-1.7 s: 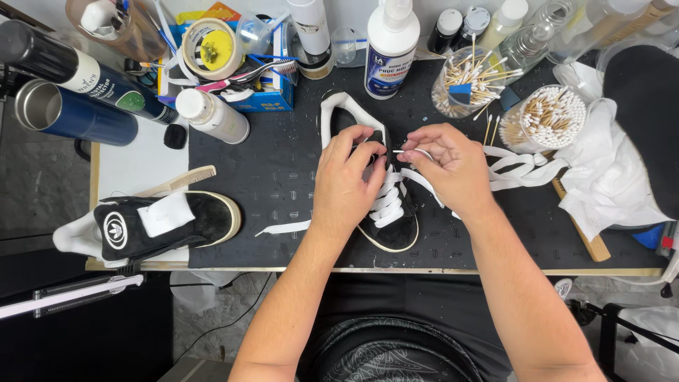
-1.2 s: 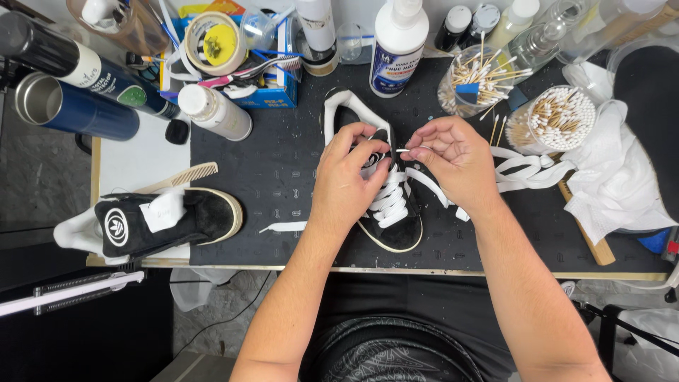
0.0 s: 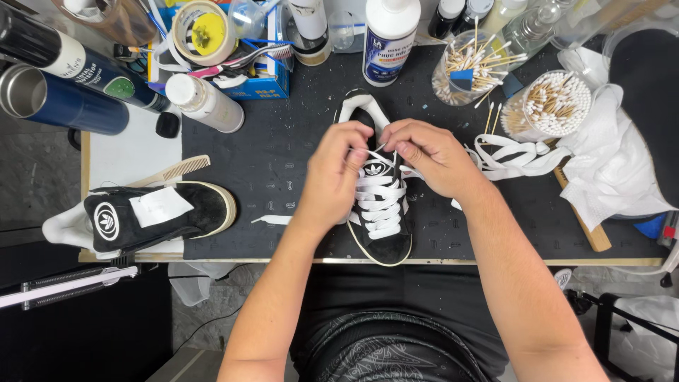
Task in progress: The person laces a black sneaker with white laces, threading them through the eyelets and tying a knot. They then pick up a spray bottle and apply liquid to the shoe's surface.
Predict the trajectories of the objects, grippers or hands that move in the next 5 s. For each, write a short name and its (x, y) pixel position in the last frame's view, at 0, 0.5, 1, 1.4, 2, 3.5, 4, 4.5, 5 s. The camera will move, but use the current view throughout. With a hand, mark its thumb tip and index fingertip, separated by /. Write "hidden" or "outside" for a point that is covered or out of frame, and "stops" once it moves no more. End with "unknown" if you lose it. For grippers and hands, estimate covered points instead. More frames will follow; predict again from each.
white shoelace: (379, 195) (362, 196) (373, 203) (372, 202) (367, 208) (366, 208) (379, 198) stops
left hand: (362, 147)/(361, 147) (123, 144)/(130, 148) (370, 180)/(361, 162) (370, 165)/(360, 152) (347, 149)/(347, 151) (369, 108)/(358, 110) (352, 114)/(343, 121) (355, 138)/(352, 124) (331, 209)/(327, 169)
right hand: (396, 145)/(388, 143) (394, 148)/(390, 154) (401, 185)/(401, 179) (402, 178)/(410, 178) (396, 183)/(401, 180) (375, 200)/(377, 188) (358, 217)/(398, 137) (363, 229)/(407, 145) (393, 210)/(402, 160)

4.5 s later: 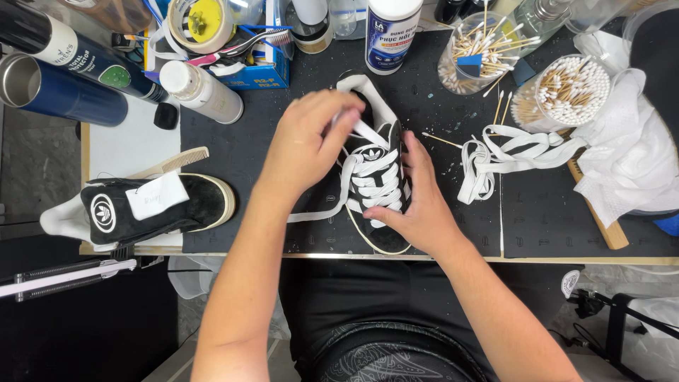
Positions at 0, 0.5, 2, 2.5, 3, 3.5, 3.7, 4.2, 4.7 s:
black sneaker with white stripes: (377, 166) (373, 169) (393, 180) (379, 177) (393, 181) (397, 235) (389, 237) (374, 180) (357, 158)
white shoelace: (376, 178) (378, 179) (391, 178) stops
left hand: (359, 124)/(356, 110) (334, 196)/(331, 156) (338, 158)/(351, 142) (331, 199)/(299, 97) (345, 168)/(337, 142) (334, 177)/(339, 157) (329, 174)/(344, 150) (273, 145)/(293, 140) (309, 173)/(294, 154)
right hand: (366, 218)/(412, 134) (397, 200)/(407, 150) (372, 149)/(373, 135) (381, 190)/(382, 108) (430, 245)/(463, 175) (466, 235)/(469, 180) (470, 246)/(457, 205) (476, 174)/(467, 147) (469, 128)/(446, 121)

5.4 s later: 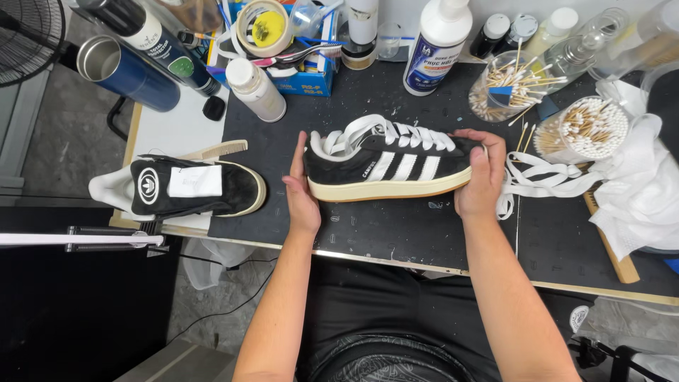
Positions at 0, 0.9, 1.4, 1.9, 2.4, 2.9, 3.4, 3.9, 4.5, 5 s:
black sneaker with white stripes: (390, 162) (405, 171) (411, 192) (409, 194) (392, 168) (383, 161) (388, 163) (382, 166) (395, 162) (385, 172)
white shoelace: (398, 134) (398, 134) (398, 134) (398, 134) (398, 134) (382, 157) (394, 159) (390, 162) (395, 159) (396, 165)
left hand: (287, 177)/(297, 134) (338, 210)/(317, 143) (349, 225)/(344, 167) (345, 212)/(335, 170) (291, 143)/(312, 154) (326, 190)/(310, 190) (335, 183)/(342, 185) (366, 193)/(345, 194) (343, 176)/(341, 162) (342, 219)/(309, 154)
right hand: (476, 151)/(472, 137) (523, 155)/(469, 120) (517, 148)/(484, 157) (515, 143)/(482, 146) (461, 149)/(464, 116) (452, 149)/(457, 119) (452, 154)/(456, 124) (451, 155)/(455, 126) (456, 152)/(460, 123) (468, 153)/(466, 121)

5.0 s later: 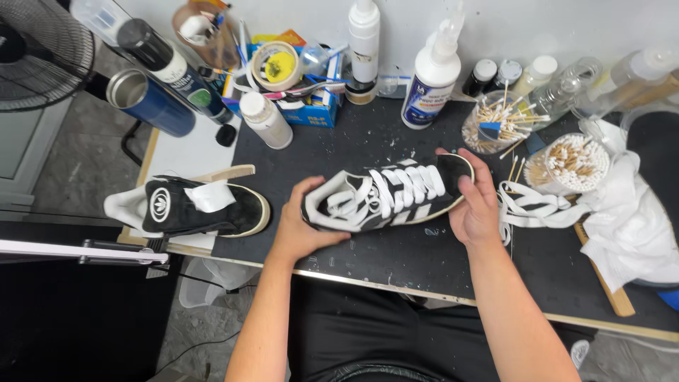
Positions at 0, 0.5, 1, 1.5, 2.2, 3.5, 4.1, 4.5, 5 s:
black sneaker with white stripes: (386, 195) (363, 161) outside hidden hidden hidden hidden hidden hidden
black sneaker with white stripes: (189, 207) (189, 207) (189, 207) (189, 207) (208, 211) (379, 194) (368, 197) (387, 214) (413, 220)
white paper tag: (209, 196) (209, 196) (209, 196) (209, 196) (209, 196) (209, 196) (209, 196) (431, 222) (438, 257)
left hand: (346, 238)/(318, 177) (312, 218)/(334, 192) outside unknown
right hand: (463, 180)/(461, 151) (479, 205)/(443, 168) (448, 196)/(421, 176) (453, 197)/(427, 175) (438, 193)/(424, 175) (459, 184)/(462, 156) (447, 197)/(439, 179) (449, 248)/(443, 233) (433, 276)/(452, 241)

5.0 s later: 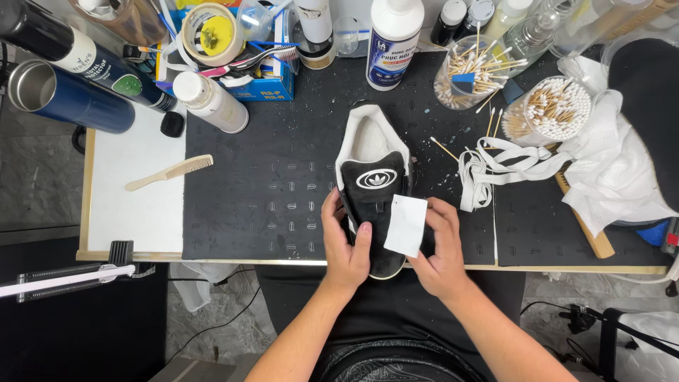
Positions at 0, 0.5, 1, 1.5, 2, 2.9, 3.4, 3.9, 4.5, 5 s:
white shoelace: (501, 169) (501, 169) (501, 169) (501, 169) (490, 164) (497, 208) (470, 230) (539, 252) (469, 246) (455, 253)
white paper tag: (405, 225) (377, 200) (391, 87) (427, 108) (406, 130) stops
left hand: (363, 223)/(338, 189) (362, 209)/(359, 193) (379, 83)/(380, 73) (423, 96)/(429, 85) (401, 163)/(412, 155) (481, 251)/(486, 258) (438, 248)/(435, 238) (515, 174)/(516, 159) (347, 247)/(359, 241) (354, 245)/(350, 238)
right hand: (405, 243)/(419, 206) (398, 222)/(403, 197) (405, 217)/(419, 189) (402, 220)/(417, 190) (479, 203)/(488, 189) (503, 252)/(511, 246) (503, 236)/(491, 223) (666, 249)/(672, 223) (469, 183)/(477, 172) (445, 199)/(448, 196)

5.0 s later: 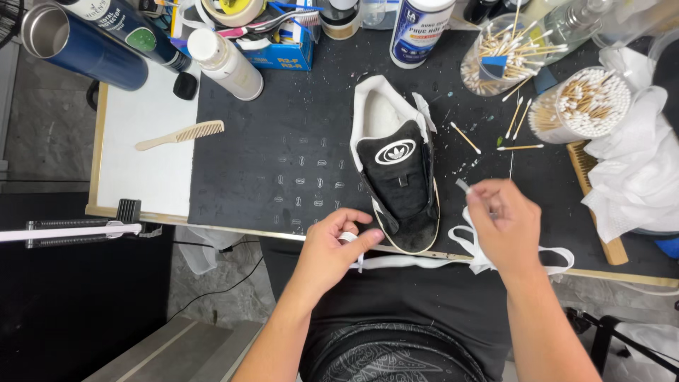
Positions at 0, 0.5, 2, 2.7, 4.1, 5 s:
black sneaker with white stripes: (396, 166) (396, 166) (390, 168) (388, 167) (392, 168) (370, 134)
white shoelace: (472, 253) (451, 256) (512, 258) (518, 255) (532, 261) (517, 231)
left hand: (371, 233)/(366, 225) (356, 230)/(341, 215) (350, 220)/(348, 211) (354, 226)/(344, 210) (394, 249)/(404, 235) (367, 177)/(351, 174)
right hand: (470, 196)/(474, 193) (438, 214)/(440, 206) (398, 240)/(404, 230) (405, 233)/(407, 224) (420, 227)/(414, 209) (600, 158)/(617, 135)

